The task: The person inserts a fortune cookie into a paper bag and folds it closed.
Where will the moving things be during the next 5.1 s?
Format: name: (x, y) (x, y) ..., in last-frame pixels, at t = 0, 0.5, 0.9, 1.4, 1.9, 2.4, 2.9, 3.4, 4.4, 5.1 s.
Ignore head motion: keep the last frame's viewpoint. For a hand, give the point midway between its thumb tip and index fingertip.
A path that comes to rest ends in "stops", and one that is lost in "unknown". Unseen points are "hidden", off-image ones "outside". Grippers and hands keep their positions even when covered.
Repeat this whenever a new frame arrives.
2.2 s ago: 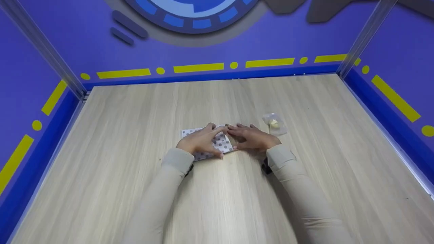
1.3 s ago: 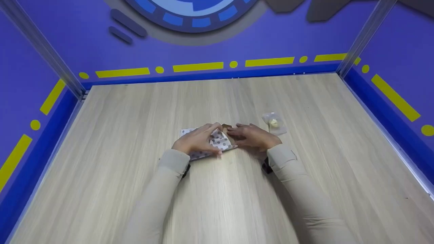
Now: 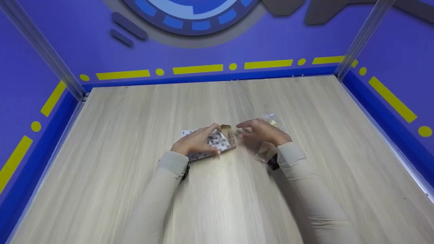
right hand: (241, 134) (255, 125) (269, 121) (281, 122) (285, 128) (285, 129) (283, 128) (280, 128) (286, 118) (281, 115)

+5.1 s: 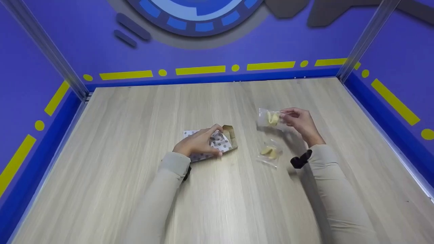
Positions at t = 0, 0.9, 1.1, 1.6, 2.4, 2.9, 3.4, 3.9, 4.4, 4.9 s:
fortune cookie in clear wrapper: (273, 119) (257, 123) (254, 125) (247, 129) (237, 134) (232, 136) (228, 137) stops
right hand: (283, 116) (269, 119) (265, 120) (257, 124) (246, 129) (240, 132) (234, 134) (231, 134) (238, 133) (237, 129)

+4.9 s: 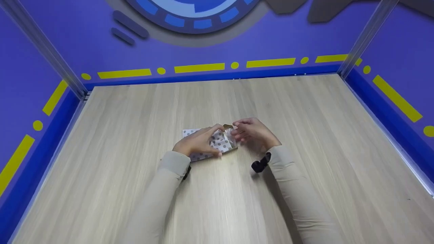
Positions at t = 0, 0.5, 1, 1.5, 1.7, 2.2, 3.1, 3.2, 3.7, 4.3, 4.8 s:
right hand: (237, 128) (235, 126) (232, 123) (229, 122) (230, 123) (233, 123) (243, 124) (245, 123) (255, 125) (268, 130) (271, 136)

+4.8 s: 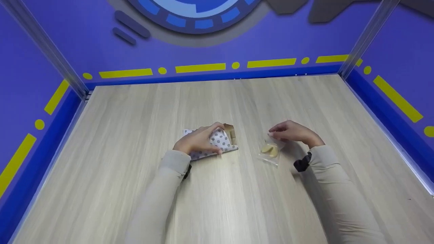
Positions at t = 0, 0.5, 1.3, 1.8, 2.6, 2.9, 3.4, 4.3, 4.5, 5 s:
fortune cookie in clear wrapper: (270, 150) (270, 151) (272, 153) (272, 150) (267, 142) (264, 139) (261, 134) (251, 129) (248, 129) (242, 129)
right hand: (272, 136) (272, 139) (276, 143) (276, 139) (276, 131) (275, 129) (273, 125) (265, 122) (262, 121) (256, 122)

